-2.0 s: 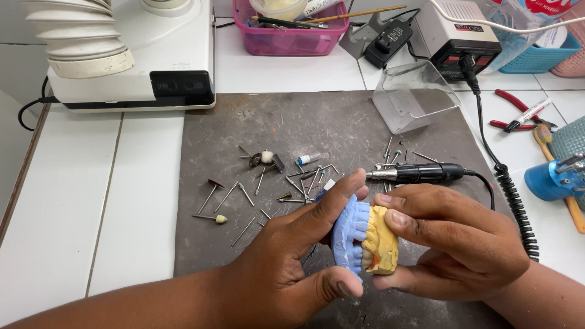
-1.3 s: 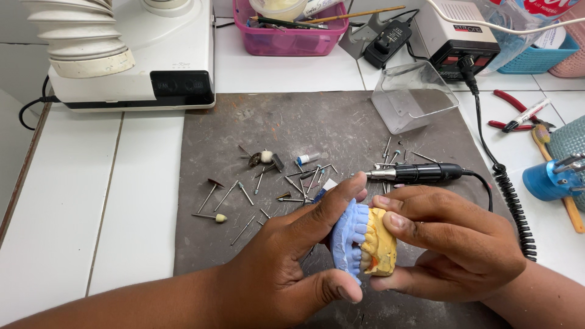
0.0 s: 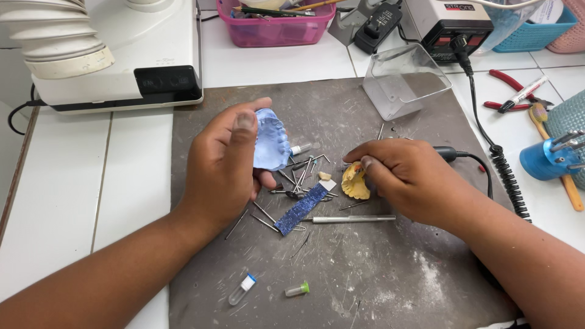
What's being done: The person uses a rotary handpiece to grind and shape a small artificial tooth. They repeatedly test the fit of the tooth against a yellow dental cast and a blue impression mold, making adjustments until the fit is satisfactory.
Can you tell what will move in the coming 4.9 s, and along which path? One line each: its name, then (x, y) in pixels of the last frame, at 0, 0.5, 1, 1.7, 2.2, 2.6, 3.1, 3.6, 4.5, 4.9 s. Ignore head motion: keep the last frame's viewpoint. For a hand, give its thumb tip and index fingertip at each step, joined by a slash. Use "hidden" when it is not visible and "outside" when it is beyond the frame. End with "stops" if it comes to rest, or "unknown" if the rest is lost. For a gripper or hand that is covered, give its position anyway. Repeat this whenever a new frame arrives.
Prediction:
yellow dental cast: (356, 182) (356, 182) (356, 182) (354, 175) (352, 128) (355, 137) stops
small artificial tooth piece: (324, 175) (323, 173) (337, 187) (310, 187) (323, 191) (326, 194) (330, 197) (334, 213) (345, 228) (344, 229)
black and silver rotary handpiece: (442, 154) (442, 154) (442, 154) (442, 154) (442, 154) (380, 150) (389, 149) (391, 177) (381, 208) (380, 216)
left hand: (249, 116)/(271, 108) (268, 118)/(268, 119) (325, 217)/(322, 185) (309, 202)/(314, 198) (326, 216)/(321, 199) (321, 188)/(316, 199) (326, 215)/(333, 209) (335, 222)/(334, 219) (342, 236)/(344, 235) (340, 236)/(345, 239)
right hand: (370, 162)/(352, 162) (332, 185)/(334, 171) (350, 196)/(360, 191) (369, 187)/(351, 161) (361, 145)/(371, 123) (400, 163)/(410, 149) (391, 164)/(386, 133) (376, 190)/(377, 168) (348, 223)/(392, 202) (345, 225)/(400, 209)

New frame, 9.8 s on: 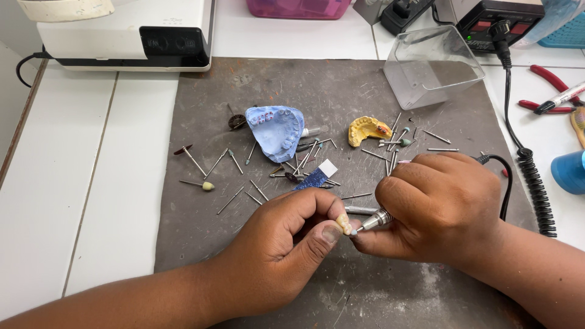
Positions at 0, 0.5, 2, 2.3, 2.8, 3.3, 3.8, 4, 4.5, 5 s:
small artificial tooth piece: (344, 224) (343, 222) (348, 230) (345, 244) (343, 249) stops
black and silver rotary handpiece: (382, 218) (381, 215) (402, 254) (385, 226) (381, 225) (380, 227) (379, 225) (381, 224) (378, 226) (381, 221)
left hand: (341, 229)/(342, 233) (340, 227)/(341, 232) (343, 252)/(338, 228) (344, 264)/(328, 239) (342, 263)/(325, 246) stops
right hand: (347, 223)/(409, 211) (351, 218)/(407, 209) (355, 234)/(366, 216) (354, 242)/(391, 213) (347, 243)/(400, 217) (346, 246)/(398, 217) (346, 244)/(398, 215) (344, 244)/(403, 216) (344, 246)/(399, 217) (344, 242)/(405, 216)

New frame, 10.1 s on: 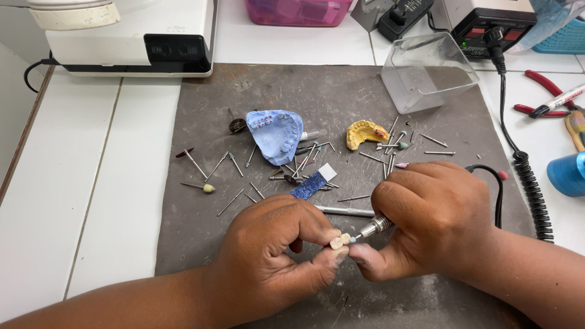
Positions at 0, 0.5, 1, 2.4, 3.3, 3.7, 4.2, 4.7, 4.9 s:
black and silver rotary handpiece: (380, 224) (380, 221) (373, 223) (373, 224) (373, 221) (372, 221) (379, 222) (394, 259) (397, 258)
left hand: (337, 260)/(323, 242) (332, 256)/(315, 245) (331, 258)/(314, 253) (330, 250)/(313, 250) (331, 251)/(317, 242) (328, 252)/(317, 241) (330, 254)/(320, 237) (336, 253)/(323, 238) (344, 258)/(329, 235)
right hand: (343, 242)/(395, 217) (341, 237)/(395, 216) (338, 241)/(392, 218) (337, 240)/(390, 216) (338, 237)/(394, 213) (339, 239)/(396, 215) (338, 235)/(397, 215) (351, 231)/(346, 212) (355, 230)/(350, 213)

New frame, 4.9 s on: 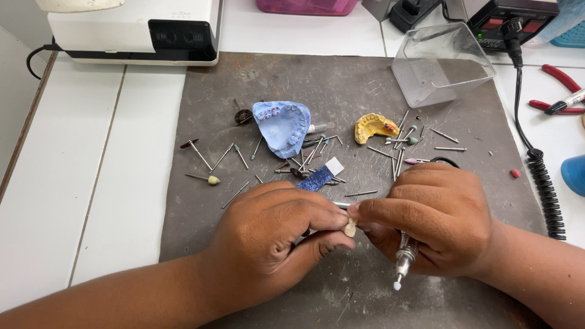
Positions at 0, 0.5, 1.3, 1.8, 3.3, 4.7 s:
small artificial tooth piece: (350, 227) (350, 234) (349, 242) (349, 244) (348, 240) (350, 245)
black and silver rotary handpiece: (407, 250) (404, 236) (383, 224) (382, 224) (389, 218) (386, 227)
right hand: (363, 221)/(359, 204) (363, 236)/(381, 209) (349, 256)/(395, 213) (349, 256)/(395, 210) (346, 253)/(405, 212) (349, 255)/(402, 215)

